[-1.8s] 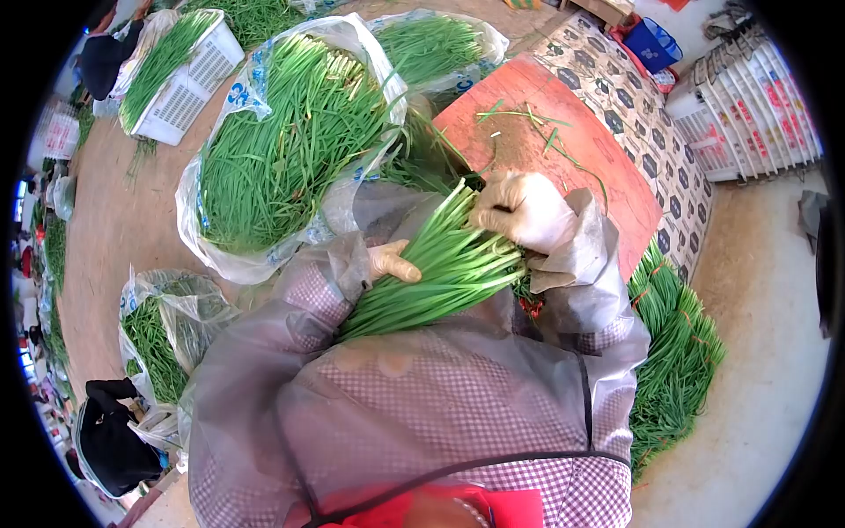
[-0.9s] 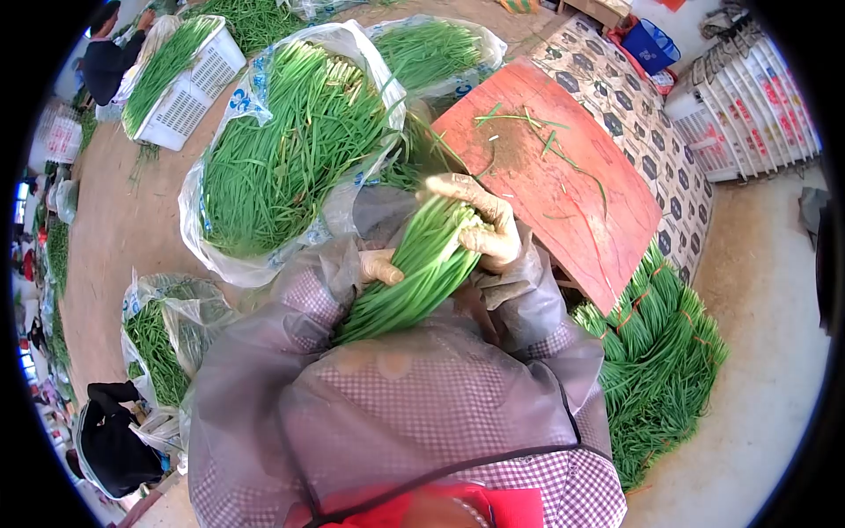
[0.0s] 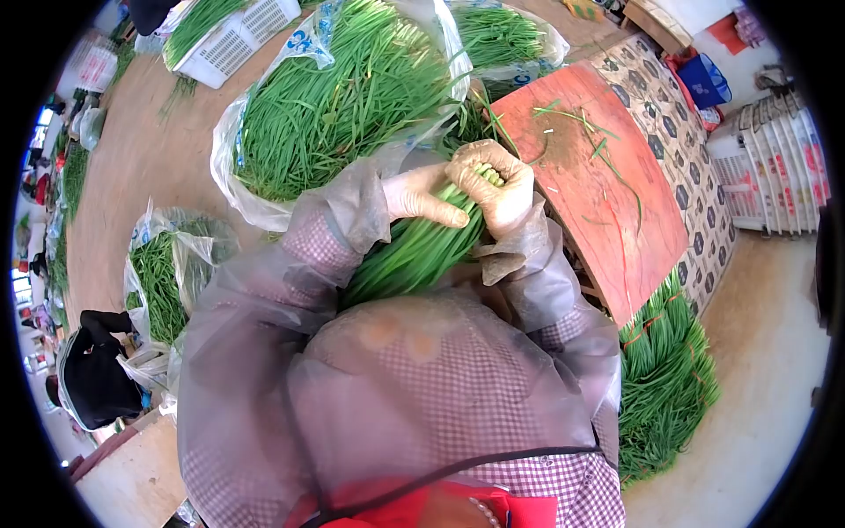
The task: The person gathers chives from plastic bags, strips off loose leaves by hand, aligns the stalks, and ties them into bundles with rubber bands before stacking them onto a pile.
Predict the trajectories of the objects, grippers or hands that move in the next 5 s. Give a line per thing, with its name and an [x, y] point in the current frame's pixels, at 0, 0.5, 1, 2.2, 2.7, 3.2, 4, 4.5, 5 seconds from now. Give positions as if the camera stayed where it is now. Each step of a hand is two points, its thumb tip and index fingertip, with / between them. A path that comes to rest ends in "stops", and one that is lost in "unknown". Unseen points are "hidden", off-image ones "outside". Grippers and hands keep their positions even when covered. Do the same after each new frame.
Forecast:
bunch of green chives: [422, 244] [523, 145] [545, 74] [561, 85] [572, 113] [556, 125] [501, 92] [468, 100] [424, 134]
left hand: [469, 225]/[487, 179] [413, 207]/[431, 174] [254, 131]/[264, 118] [492, 114]/[494, 103] [562, 113]/[547, 132] [523, 157]/[499, 183] [376, 130]/[463, 180] [397, 192]/[437, 208] [380, 253]/[424, 233]
right hand: [455, 178]/[453, 152] [684, 42]/[676, 18] unknown

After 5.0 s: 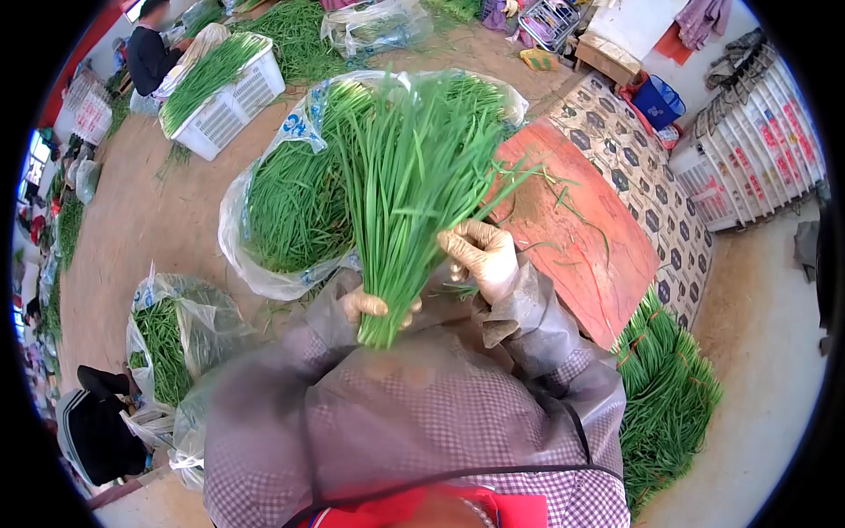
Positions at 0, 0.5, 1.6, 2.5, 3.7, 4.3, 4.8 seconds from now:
bunch of green chives: [409, 211] [419, 218] [413, 226] [417, 233] [437, 265] [436, 228] [435, 206]
left hand: [384, 309]/[416, 292] [385, 346]/[419, 318] [392, 338]/[423, 284] [405, 344]/[433, 292] [419, 348]/[442, 294] [399, 341]/[435, 299] [401, 332]/[431, 292]
right hand: [445, 240]/[446, 247] [502, 259]/[499, 264] [605, 173]/[603, 165] [430, 161]/[435, 161] [395, 178]/[370, 182] [639, 57]/[643, 42] [462, 343]/[440, 296]

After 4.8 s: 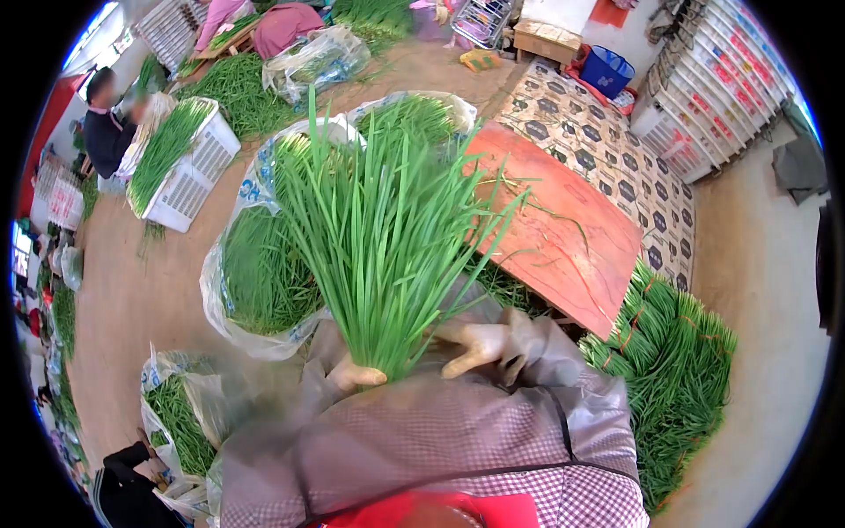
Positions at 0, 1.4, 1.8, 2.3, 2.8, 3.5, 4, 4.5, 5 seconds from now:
bunch of green chives: [389, 251] [480, 162] [413, 223] [403, 272] [399, 278] [395, 278] [414, 271] [422, 273] [428, 273]
left hand: [383, 380]/[406, 333] [474, 300]/[455, 235] [388, 353]/[386, 303] [390, 381]/[391, 348] [393, 383]/[393, 348] [396, 378]/[396, 351] [395, 377]/[393, 353] [394, 378]/[395, 347] [398, 376]/[400, 349]
right hand: [446, 376]/[416, 334] [441, 240]/[453, 202] [375, 303]/[377, 266] [451, 310]/[450, 311] [437, 225]/[436, 222] [417, 263]/[428, 266] [498, 184]/[491, 174] [461, 193]/[446, 176] [510, 153]/[507, 144]

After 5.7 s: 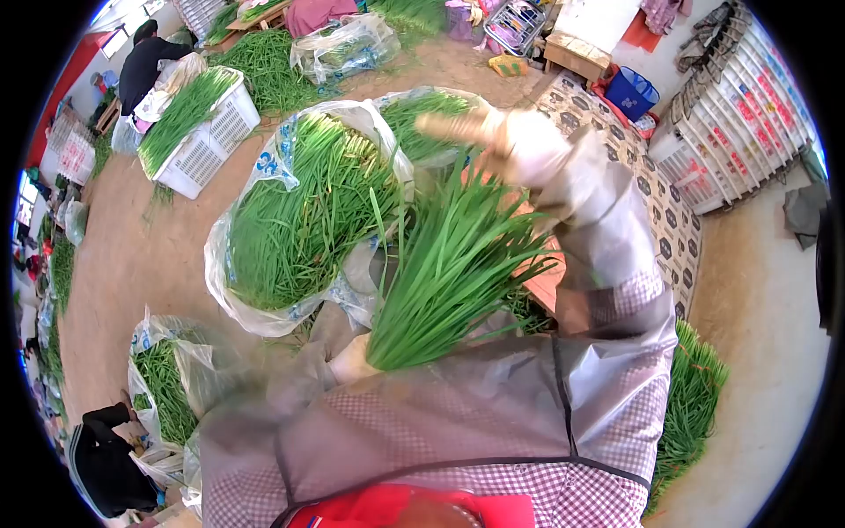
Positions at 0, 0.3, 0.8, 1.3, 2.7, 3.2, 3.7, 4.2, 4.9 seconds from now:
bunch of green chives: [442, 277] [441, 274] [429, 270] [427, 270] [417, 265] [414, 267] [415, 266] [413, 264] [376, 238]
left hand: [398, 367]/[404, 337] [397, 369]/[403, 339] [394, 367]/[400, 337] [391, 370]/[398, 339] [390, 374]/[398, 342] [389, 376]/[396, 343] [390, 373]/[398, 341] [390, 373]/[398, 340] [368, 331]/[388, 314]
right hand: [476, 153]/[441, 135] [526, 101]/[521, 97] [534, 161]/[505, 132] [532, 141]/[522, 132] [519, 110]/[518, 94] [462, 186]/[453, 175] [446, 185]/[442, 177] [452, 159]/[449, 152] [467, 319]/[458, 295]

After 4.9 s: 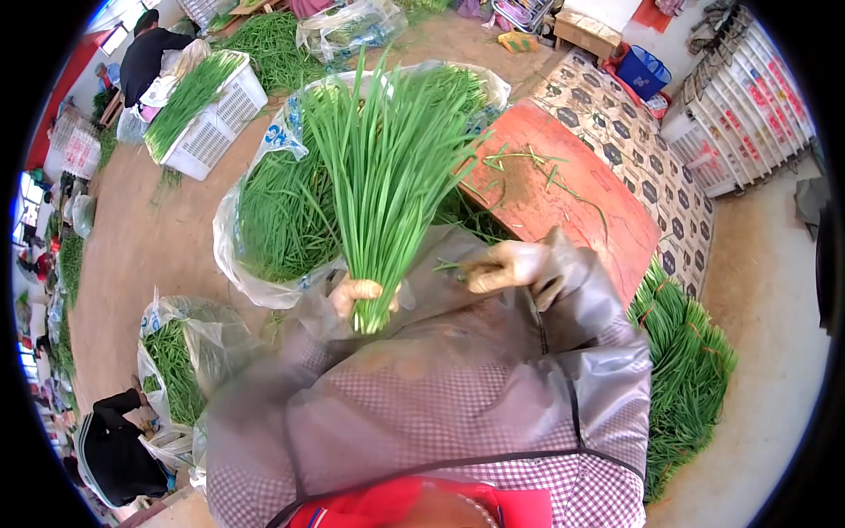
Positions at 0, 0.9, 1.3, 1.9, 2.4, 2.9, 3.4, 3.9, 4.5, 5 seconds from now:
bunch of green chives: [385, 198] [543, 110] [583, 108] [643, 156] [616, 122] [581, 159] [557, 169] stops
left hand: [377, 292]/[399, 277] [500, 215]/[484, 135] [566, 187]/[559, 102] [631, 195]/[634, 165] [601, 160]/[603, 131] [498, 172]/[530, 169] [475, 222]/[503, 204] [456, 231]/[467, 217] [475, 215]/[479, 215] [465, 219]/[465, 224]
right hand: [479, 281]/[470, 259] [507, 141]/[511, 117] [545, 150]/[559, 111] [615, 191]/[619, 162] [597, 119]/[597, 101] [652, 129]/[622, 109] [623, 150]/[594, 137] [620, 148]/[597, 135] stops

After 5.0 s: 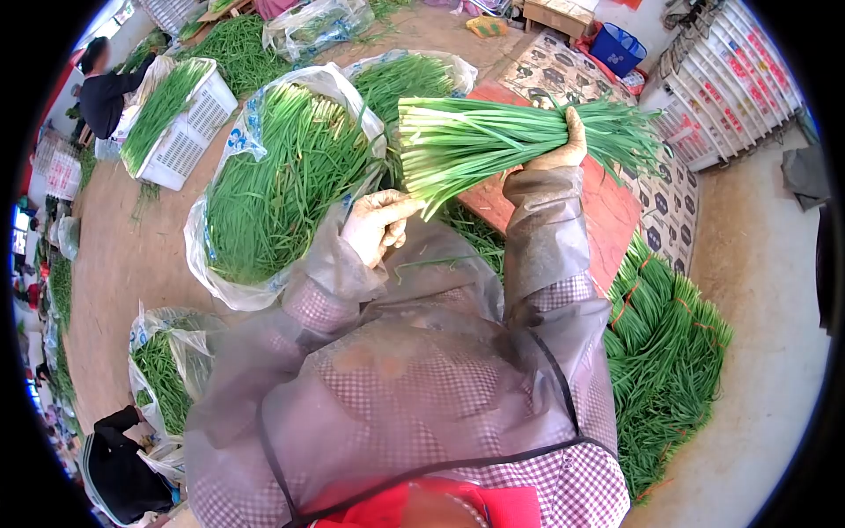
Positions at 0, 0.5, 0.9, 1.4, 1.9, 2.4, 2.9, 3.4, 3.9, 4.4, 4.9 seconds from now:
bunch of green chives: [512, 139] [551, 131] [578, 128] [534, 128] [530, 132] [564, 130] [529, 133] [515, 136] [547, 132] [546, 139] [528, 168]
single chive leaf: [462, 178] [401, 217] [352, 250] hidden hidden hidden hidden hidden hidden hidden hidden
single chive leaf: hidden hidden hidden hidden [470, 175] [429, 214] hidden hidden hidden hidden hidden
single chive leaf: hidden hidden hidden hidden hidden hidden hidden hidden [455, 203] [435, 214] hidden
left hand: [413, 203]/[414, 209] [334, 256]/[331, 257] [317, 255]/[315, 248] [424, 182]/[425, 181] [408, 197]/[408, 208] [333, 242]/[335, 236] [448, 193]/[445, 176] [442, 187]/[449, 188] [387, 244]/[388, 253] [409, 225]/[420, 219] [423, 228]/[436, 225]
right hand: [574, 112]/[555, 104] [614, 119]/[595, 108] [641, 128]/[622, 112] [600, 114]/[579, 103] [596, 116]/[576, 106] [627, 129]/[609, 114] [598, 117]/[568, 100] [581, 118]/[555, 105] [612, 126]/[587, 110] [617, 133]/[592, 115] [601, 133]/[564, 106]

